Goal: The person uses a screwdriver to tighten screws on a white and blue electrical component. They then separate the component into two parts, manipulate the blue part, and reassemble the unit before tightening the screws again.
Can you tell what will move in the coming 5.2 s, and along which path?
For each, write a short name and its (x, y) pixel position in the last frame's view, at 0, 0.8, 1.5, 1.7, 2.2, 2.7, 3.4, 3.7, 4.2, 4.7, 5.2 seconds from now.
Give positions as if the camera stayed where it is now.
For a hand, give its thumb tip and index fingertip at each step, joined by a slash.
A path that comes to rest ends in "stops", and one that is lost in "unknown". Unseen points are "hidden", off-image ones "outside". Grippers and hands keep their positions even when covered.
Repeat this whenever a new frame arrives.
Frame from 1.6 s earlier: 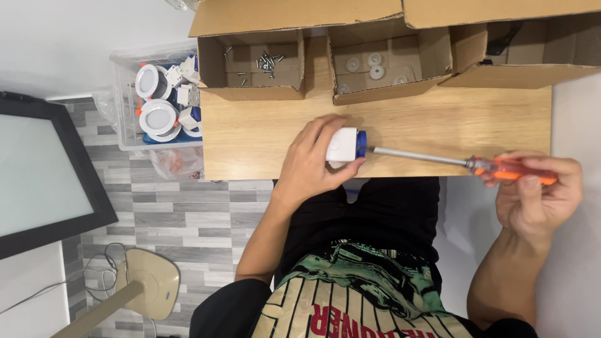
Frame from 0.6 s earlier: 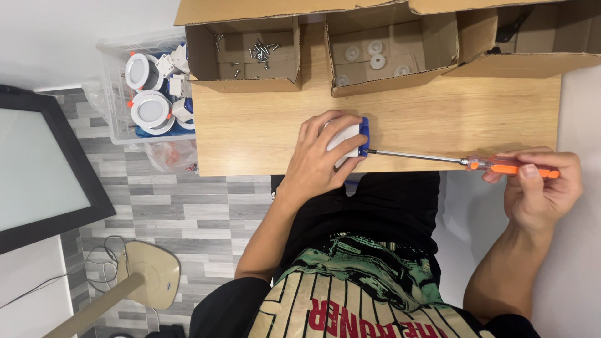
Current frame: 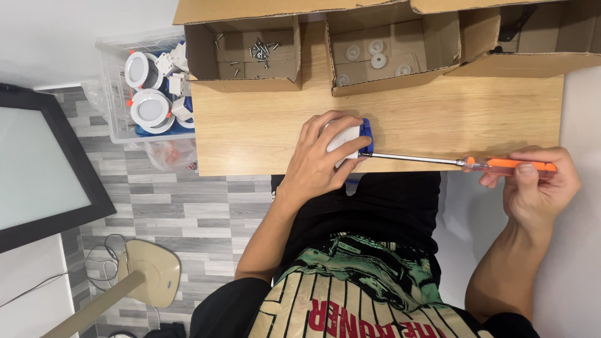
right hand: (525, 167)/(520, 163) (494, 182)/(507, 165) (483, 180)/(500, 167) (479, 190)/(496, 156) (488, 175)/(497, 165) (501, 161)/(491, 160) (495, 162)/(494, 157) (487, 174)/(504, 162) (494, 165)/(494, 161) (503, 163)/(487, 159) (483, 183)/(503, 167)

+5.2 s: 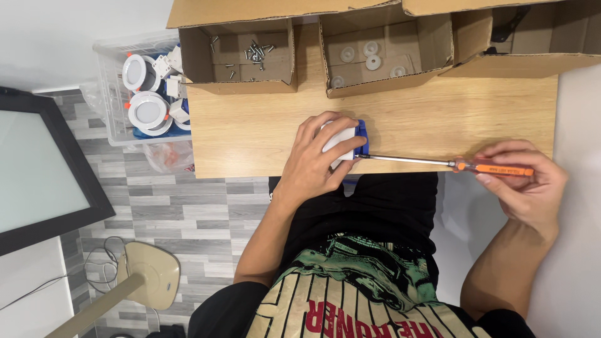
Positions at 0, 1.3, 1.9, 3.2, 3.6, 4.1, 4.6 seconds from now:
orange-handled screwdriver: (449, 164) (451, 164) (456, 164) (446, 128) stops
blue socket with flip lid: (362, 138) (361, 138) (361, 138) (364, 142) (358, 139) (339, 135) (336, 135)
left hand: (358, 158)/(363, 146) (353, 161)/(363, 149) (359, 157)/(361, 151) (363, 164)/(353, 128) (366, 163)/(371, 128) (353, 162)/(353, 117) (353, 164)/(354, 125)
right hand: (478, 183)/(498, 166) (478, 185)/(502, 163) (491, 182)/(509, 172) (469, 149)/(488, 137) (456, 180)/(458, 188) (420, 149)/(422, 145) (420, 153)/(418, 149)

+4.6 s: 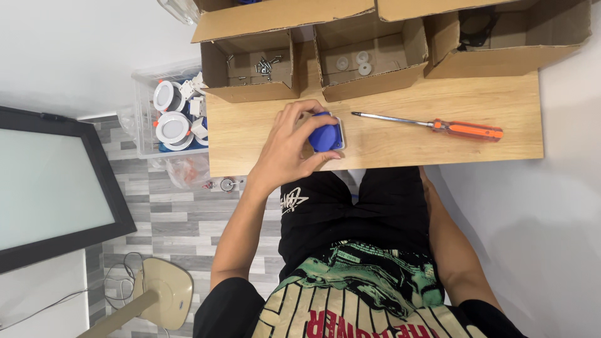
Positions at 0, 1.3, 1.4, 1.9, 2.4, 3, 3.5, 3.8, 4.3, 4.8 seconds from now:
orange-handled screwdriver: (429, 124) (429, 124) (429, 124) (429, 124) (429, 124) (429, 124) (420, 127) (418, 134) (507, 7) (362, 4)
blue socket with flip lid: (324, 134) (337, 203) (344, 209) (350, 230) (318, 194) (320, 94) outside outside outside outside
black rubber gasket: hidden (339, 206) (346, 211) (352, 229) (393, 217) hidden hidden hidden hidden hidden
left hand: (341, 160)/(338, 125) (333, 228)/(329, 191) (340, 235)/(337, 198) (356, 253)/(349, 220) (331, 223)/(311, 189) (276, 131)/(310, 41) (338, 23)/outside outside (299, 19)/outside outside
right hand: (419, 163)/(419, 161) (398, 199)/(396, 200) (396, 213)/(391, 205) (361, 219)/(362, 219) (417, 215)/(416, 216) (568, 24)/(570, 25) (403, 144)/(411, 124) (413, 144)/(411, 139) (519, 42)/outside (409, 8)/outside

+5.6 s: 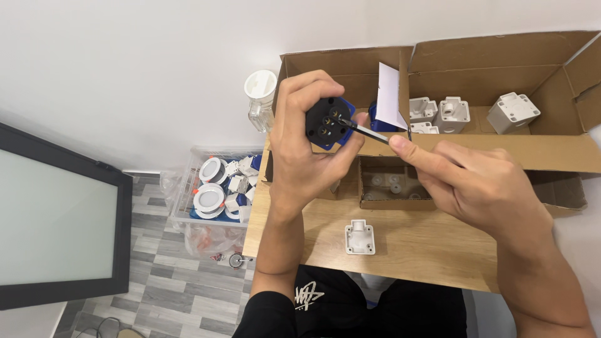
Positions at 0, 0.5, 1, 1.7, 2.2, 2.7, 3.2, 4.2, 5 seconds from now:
orange-handled screwdriver: (394, 144) (393, 141) (393, 167) (374, 148) (389, 159) (374, 147) (369, 149) (440, 126) (447, 176)
blue socket with flip lid: (331, 123) (330, 123) (321, 125) (317, 116) (330, 111) (320, 113) (329, 118) (346, 111) (412, 138)
left hand: (361, 117)/(340, 94) (359, 121)/(339, 96) (351, 121)/(335, 102) (345, 109)/(328, 92) (354, 106)/(341, 86) (346, 107)/(332, 88) (352, 111)/(338, 91) (371, 148)/(344, 91) (378, 99)/(434, 116)
right hand: (426, 156)/(401, 144) (432, 152)/(401, 144) (404, 177)/(378, 151) (394, 170)/(375, 148) (399, 170)/(372, 140) (396, 170)/(378, 149) (416, 164)/(378, 152) (457, 135)/(452, 128) (397, 169)/(425, 117)

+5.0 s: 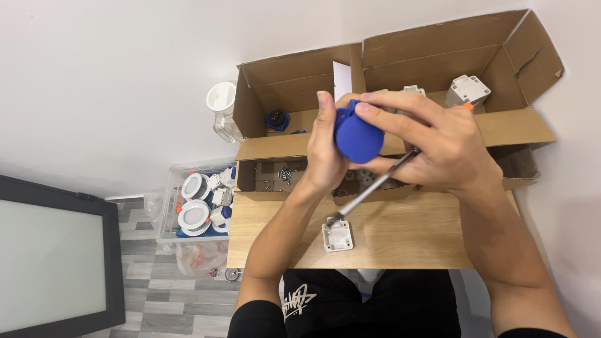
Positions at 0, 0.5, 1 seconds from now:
orange-handled screwdriver: (396, 166) (470, 102) (485, 129)
left hand: (322, 101)/(378, 110) (338, 104)/(396, 138) (332, 113)/(385, 131)
right hand: (349, 166)/(364, 113) (426, 95)/(416, 137) (428, 139)/(390, 117)

